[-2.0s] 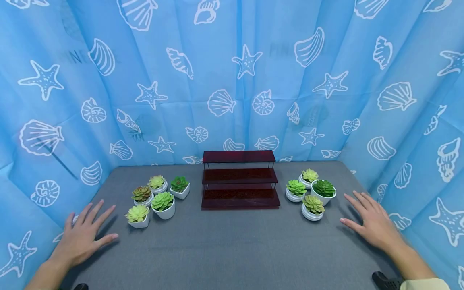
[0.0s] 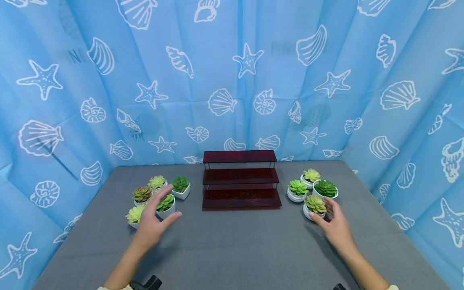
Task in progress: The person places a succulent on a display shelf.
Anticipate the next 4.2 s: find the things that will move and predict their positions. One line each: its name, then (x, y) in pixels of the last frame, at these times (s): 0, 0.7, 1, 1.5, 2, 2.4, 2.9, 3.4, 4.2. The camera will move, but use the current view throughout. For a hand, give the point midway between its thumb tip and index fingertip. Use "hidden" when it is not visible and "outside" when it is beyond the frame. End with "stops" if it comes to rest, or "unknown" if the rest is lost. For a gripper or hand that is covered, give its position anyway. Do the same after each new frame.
olive-green succulent in round white pot: (315, 208) (315, 208) (315, 208) (308, 210) (299, 201) (287, 187) (277, 166) (272, 151) (266, 147)
left hand: (180, 201) (204, 193) (211, 192) stops
right hand: (322, 204) (319, 207) (319, 209) (312, 211) (302, 202) (290, 188) (280, 166) (275, 151) (270, 147)

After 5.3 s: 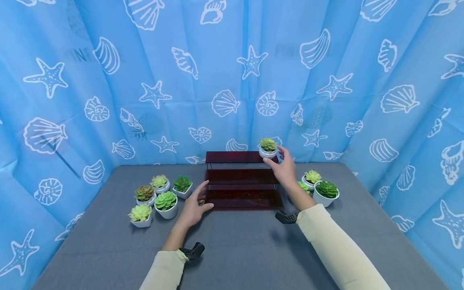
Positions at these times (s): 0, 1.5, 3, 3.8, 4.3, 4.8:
bright green succulent in round white pot: (303, 188) (303, 188) (298, 191) (293, 183) (277, 173) (261, 171)
right hand: (277, 152) (301, 184) (302, 186) (297, 183) (281, 173) (266, 172)

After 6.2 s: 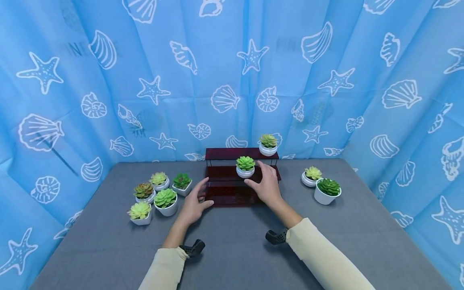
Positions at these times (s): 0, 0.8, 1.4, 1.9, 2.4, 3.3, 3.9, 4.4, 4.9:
dark green succulent in tall white pot: (327, 191) (327, 191) (327, 191) (327, 191) (328, 191) (324, 193) (311, 190) (302, 182) (289, 173)
right hand: (256, 170) (298, 174) (321, 180) (332, 182) (335, 184) (331, 188) (318, 186) (309, 180) (296, 170)

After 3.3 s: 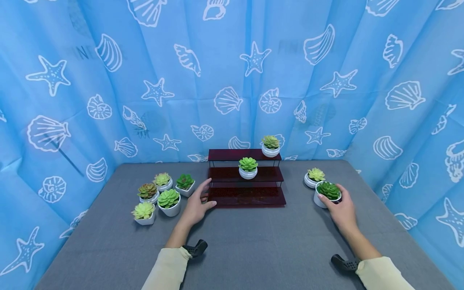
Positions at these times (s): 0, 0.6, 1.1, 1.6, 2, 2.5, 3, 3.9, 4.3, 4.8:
dark green succulent in tall white pot: (327, 194) (314, 191) (304, 183) (292, 174) (286, 170) (278, 168) stops
right hand: (334, 189) (321, 187) (311, 181) (298, 171) (292, 166) (284, 164) (281, 163) (283, 163) (294, 164) (311, 164)

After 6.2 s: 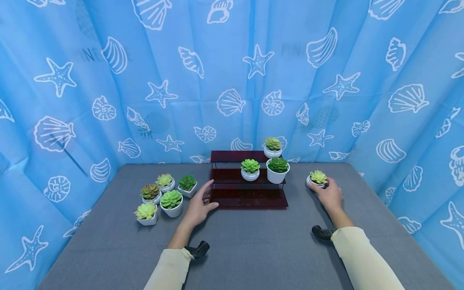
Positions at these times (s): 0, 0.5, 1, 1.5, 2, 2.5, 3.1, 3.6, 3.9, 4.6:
pale yellow-green succulent in round white pot: (317, 180) (318, 183) (315, 191) (307, 200) (295, 196) (282, 194) (276, 192) stops
right hand: (324, 183) (324, 185) (322, 192) (313, 201) (300, 197) (288, 194) (282, 193) (286, 196) (288, 194) (286, 191)

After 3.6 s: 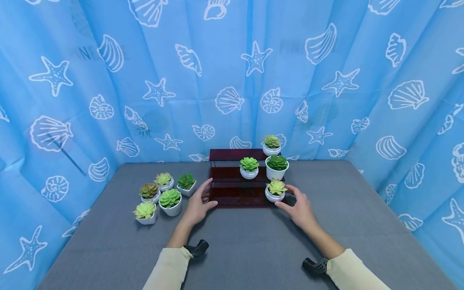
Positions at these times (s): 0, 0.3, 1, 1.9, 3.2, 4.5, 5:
left hand: (218, 190) (219, 190) (219, 190) (218, 189) (170, 187) (146, 212) (144, 222)

